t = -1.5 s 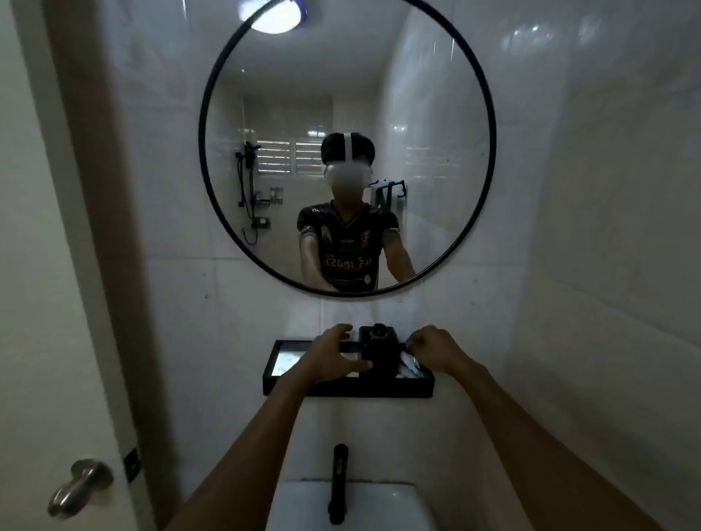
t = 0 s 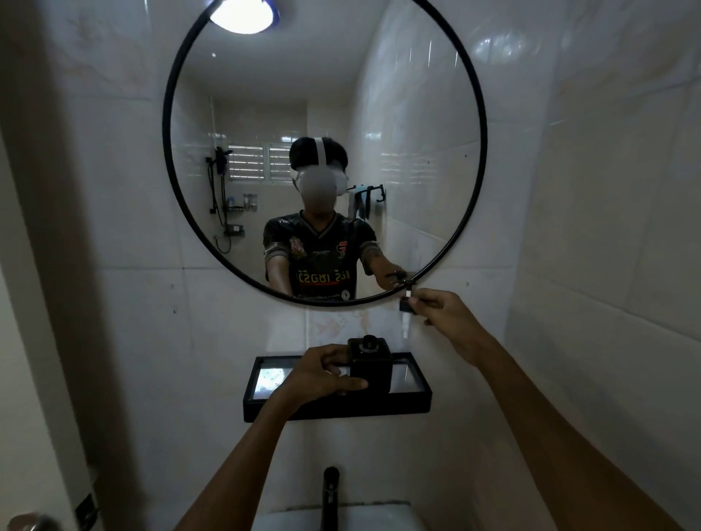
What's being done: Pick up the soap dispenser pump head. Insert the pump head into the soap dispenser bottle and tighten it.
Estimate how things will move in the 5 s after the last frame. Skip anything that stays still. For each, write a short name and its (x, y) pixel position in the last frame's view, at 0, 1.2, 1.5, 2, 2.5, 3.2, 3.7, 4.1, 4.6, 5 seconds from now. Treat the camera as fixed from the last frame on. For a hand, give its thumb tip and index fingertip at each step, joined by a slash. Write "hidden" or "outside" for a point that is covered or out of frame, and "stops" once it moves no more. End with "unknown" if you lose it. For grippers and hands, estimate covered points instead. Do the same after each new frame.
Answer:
black soap pump head with white stem: (407, 302) (373, 312) (374, 314) (373, 319) (369, 328) stops
right hand: (411, 300)/(402, 292) (380, 310)/(371, 299) (382, 312)/(371, 301) (380, 319)/(368, 309) (376, 333)/(364, 323) (374, 332)/(364, 323) (373, 334)/(364, 324) (367, 336)/(366, 336) (370, 334)/(364, 331) (370, 337)/(371, 337)

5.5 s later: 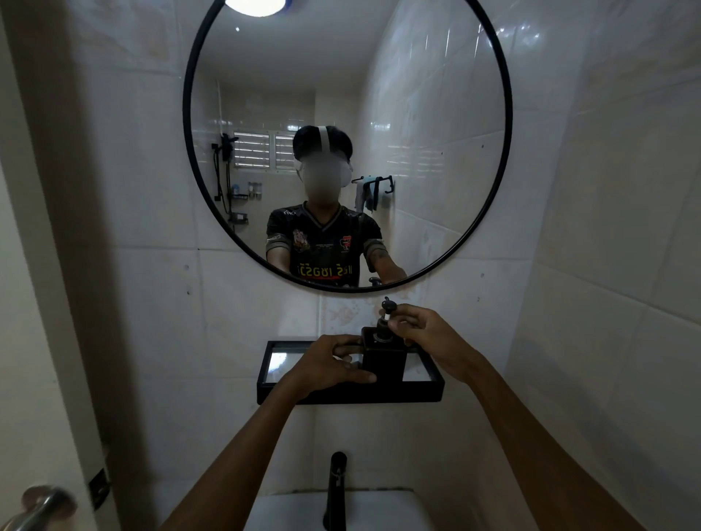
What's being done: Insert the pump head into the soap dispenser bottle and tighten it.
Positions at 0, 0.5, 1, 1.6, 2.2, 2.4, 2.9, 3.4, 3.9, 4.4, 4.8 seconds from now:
right hand: (390, 323)/(382, 316) (400, 328)/(391, 329) (400, 332)/(393, 329) (394, 331)/(385, 321) (394, 331)/(386, 321) (392, 332)/(387, 325) (394, 328)/(385, 321) (391, 332)/(384, 324) (383, 334)/(381, 331) (388, 333)/(381, 329) (386, 332)/(377, 324)

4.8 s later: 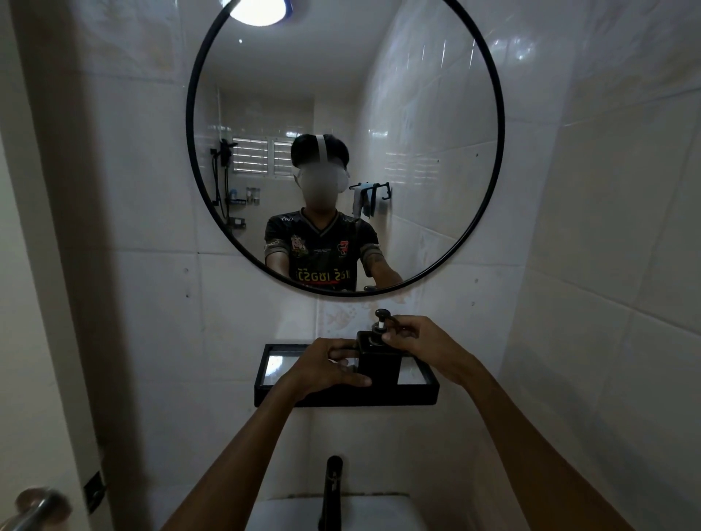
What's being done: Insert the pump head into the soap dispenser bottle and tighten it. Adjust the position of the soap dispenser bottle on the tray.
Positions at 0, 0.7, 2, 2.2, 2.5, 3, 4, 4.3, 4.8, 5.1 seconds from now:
right hand: (382, 335)/(374, 327) (383, 334)/(373, 325) (377, 337)/(371, 330) (377, 335)/(372, 328) (376, 335)/(373, 330) (380, 330)/(377, 324) (393, 352)/(378, 325) (394, 357)/(380, 330) (385, 317)/(373, 310) (378, 313)/(364, 305)

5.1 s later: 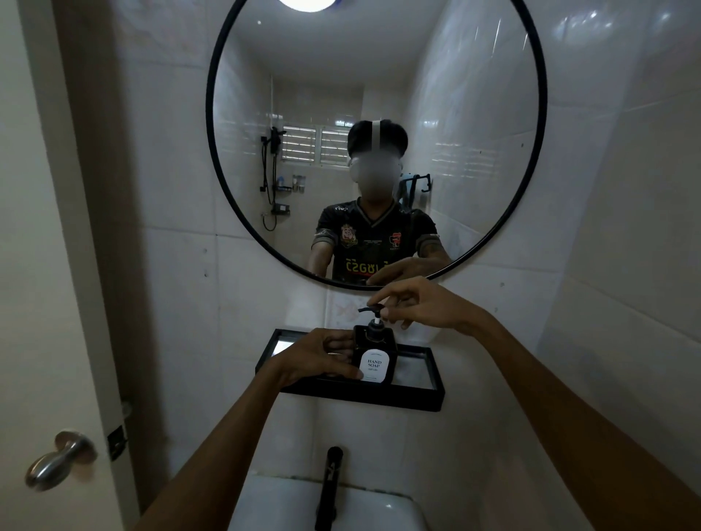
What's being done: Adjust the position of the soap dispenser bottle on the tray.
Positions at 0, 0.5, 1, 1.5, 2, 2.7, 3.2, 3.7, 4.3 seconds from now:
black soap pump head with white stem: (377, 316) (377, 317) (377, 320) (377, 320) (377, 321) (377, 321) (378, 315) (380, 316) (417, 321)
black square hand soap bottle: (375, 355) (374, 355) (374, 356) (374, 355) (373, 356) (374, 355) (375, 355) (377, 354) (413, 360)
left hand: (356, 378)/(362, 339) (355, 377)/(363, 339) (354, 378)/(362, 339) (355, 379)/(365, 338) (354, 379)/(364, 339) (354, 379)/(364, 340) (356, 379)/(366, 338) (360, 363)/(358, 330) (394, 371)/(393, 340)
right hand: (383, 310)/(371, 300) (385, 311)/(368, 301) (385, 310)/(367, 308) (385, 310)/(368, 309) (386, 310)/(371, 311) (386, 310)/(371, 313) (403, 322)/(388, 307) (392, 354)/(387, 326) (432, 360)/(421, 330)

